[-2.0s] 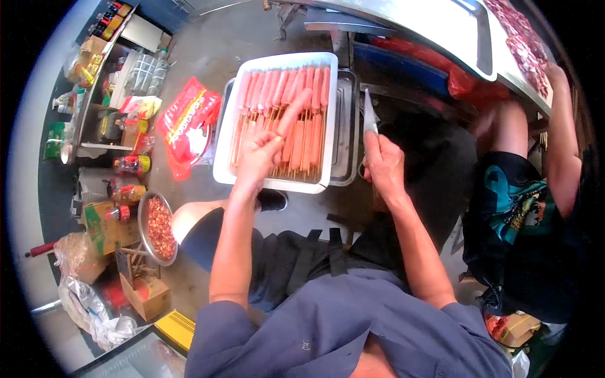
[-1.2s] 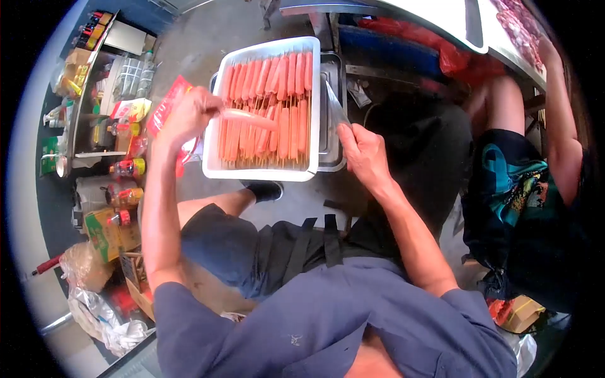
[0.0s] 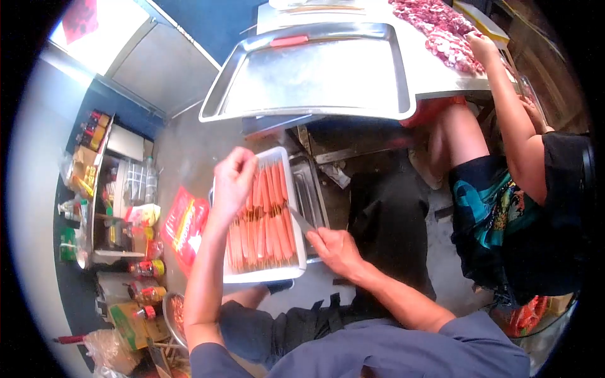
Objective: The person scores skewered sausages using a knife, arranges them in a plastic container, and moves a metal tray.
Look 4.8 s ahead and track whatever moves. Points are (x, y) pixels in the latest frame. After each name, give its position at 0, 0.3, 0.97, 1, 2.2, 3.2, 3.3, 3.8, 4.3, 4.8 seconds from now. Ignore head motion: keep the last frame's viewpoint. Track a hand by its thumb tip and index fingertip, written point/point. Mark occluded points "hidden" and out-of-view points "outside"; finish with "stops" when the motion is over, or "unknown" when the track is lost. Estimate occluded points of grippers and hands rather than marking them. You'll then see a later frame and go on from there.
knife with wooden handle: (305, 226) (307, 228) (304, 221) (304, 220) (299, 238) (304, 230) (304, 228) (304, 226) stops
skewered sausage: (289, 41) (289, 41) (300, 37) (300, 37) (277, 80) (284, 216) (293, 219) (304, 220) (301, 222) (294, 227)
left hand: (252, 159)/(252, 163) (267, 68)/(268, 64) (302, 43)/(309, 38) (302, 42)/(309, 38) (260, 98)/(258, 83) (272, 239)/(274, 242) (280, 240)/(282, 245) (290, 239)/(292, 244) (288, 242)/(289, 245) (282, 247)/(283, 250)

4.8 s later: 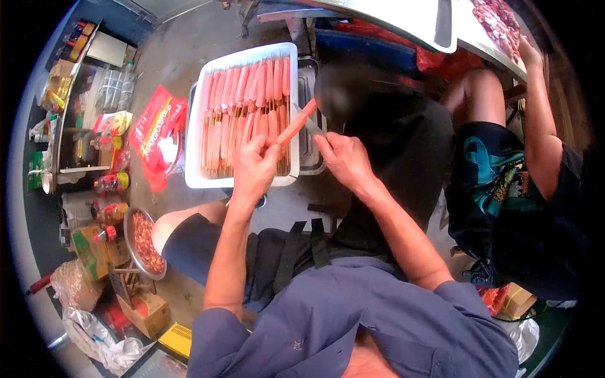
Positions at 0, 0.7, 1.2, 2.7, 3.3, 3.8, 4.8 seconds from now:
knife with wooden handle: (311, 127) (315, 130) (314, 122) (312, 126) (313, 128) (322, 116) (301, 134)
right hand: (316, 138)/(326, 151) (318, 140)/(324, 154) (321, 134)/(328, 147) (317, 137)/(329, 151) (317, 139)/(325, 152) (326, 129)/(331, 142) (309, 146)/(321, 156)

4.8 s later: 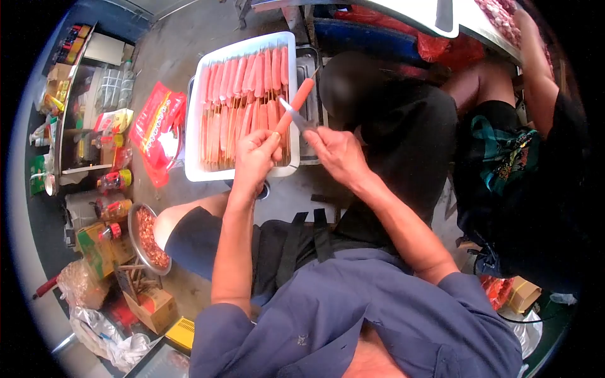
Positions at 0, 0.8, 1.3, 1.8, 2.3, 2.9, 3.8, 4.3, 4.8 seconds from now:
knife with wooden handle: (301, 122) (312, 112) (318, 105) (322, 105) (318, 113) (317, 108) (313, 111) (317, 108) (323, 98)
skewered sausage: (294, 107) (304, 110) (305, 113) (304, 117) (299, 115) (221, 99) (249, 74) hidden hidden
left hand: (277, 133)/(282, 142) (288, 137)/(291, 146) (288, 138)/(290, 148) (286, 141)/(287, 149) (281, 138)/(283, 149) (207, 137)/(210, 133) (243, 107)/(252, 95) (274, 123)/(277, 119) (339, 179)/(335, 151)
right hand: (309, 134)/(321, 144) (319, 122)/(328, 137) (321, 119)/(333, 133) (323, 118)/(334, 132) (320, 124)/(328, 139) (320, 120)/(329, 136) (316, 125)/(326, 140) (319, 119)/(320, 142) (323, 95)/(316, 122)

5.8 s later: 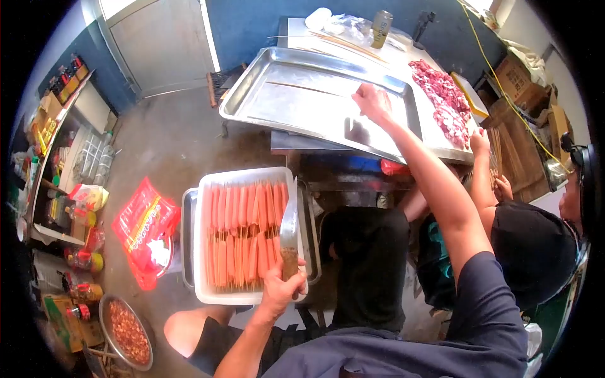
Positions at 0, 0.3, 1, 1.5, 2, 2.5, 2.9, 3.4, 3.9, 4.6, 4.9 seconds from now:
knife with wooden handle: (289, 236) (286, 233) (297, 236) (289, 235) (295, 237) (284, 240) (281, 239) (279, 239) (161, 239) (100, 292) (88, 329)
large empty metal tray: (321, 102) (321, 102) (321, 102) (321, 102) (325, 109) (338, 113) (338, 112) (339, 116) (302, 153) (253, 190) (233, 221)
bare bamboo skewer: (310, 90) (310, 87) (350, 69) (352, 48) hidden hidden hidden hidden hidden hidden hidden
left hand: (304, 273)/(302, 263) (300, 269)/(298, 259) (305, 272)/(305, 264) (301, 270)/(300, 261) (304, 272)/(304, 263) (299, 275)/(298, 266) (297, 275)/(297, 267) (295, 272)/(296, 264) (201, 250)/(195, 242) (131, 286)/(124, 272) (113, 325)/(105, 312)
right hand: (353, 92)/(356, 97) (352, 96)/(355, 97) (371, 105)/(374, 108) (382, 68)/(386, 70) (391, 165)/(396, 154) (376, 188)/(382, 175) (423, 175)/(416, 176) (399, 186)/(388, 180) (404, 234)/(391, 222) (370, 277)/(361, 264) (355, 293)/(340, 281)

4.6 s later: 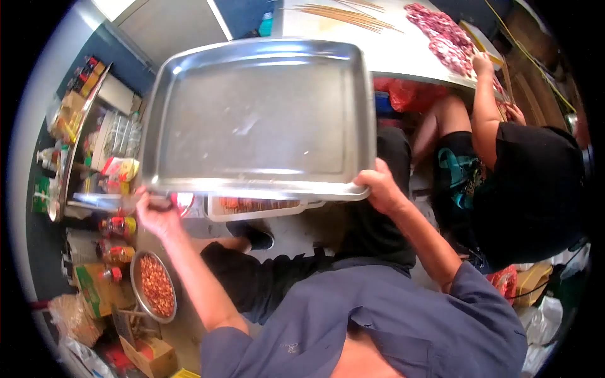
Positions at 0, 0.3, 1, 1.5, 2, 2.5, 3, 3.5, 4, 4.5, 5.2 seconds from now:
knife with wooden handle: (118, 202) (101, 232) (112, 175) (181, 114) (253, 101) (258, 100) (227, 113) (186, 133) (182, 143) (213, 134) (275, 108)
large empty metal tray: (257, 118) (245, 144) (339, 174) (377, 188) (383, 168) (372, 173) (375, 143) (363, 105) (349, 100) (345, 95) (345, 95)
left hand: (145, 195)/(142, 186) (123, 228)/(119, 219) (148, 191)/(147, 159) (207, 145)/(222, 114) (275, 127)/(277, 115) (282, 126)/(284, 111) (256, 141)/(258, 130) (220, 152)/(219, 141) (212, 159)/(212, 148) (233, 146)/(238, 143) (297, 131)/(307, 121)
right hand: (358, 179)/(349, 167) (344, 195)/(330, 185) (461, 247)/(440, 245) (497, 259)/(473, 273) (456, 244)/(439, 243) (417, 259)/(404, 248) (392, 211)/(385, 205) (374, 140)/(368, 140) (362, 110)/(360, 111) (359, 128)/(354, 132) (297, 156)/(305, 151)

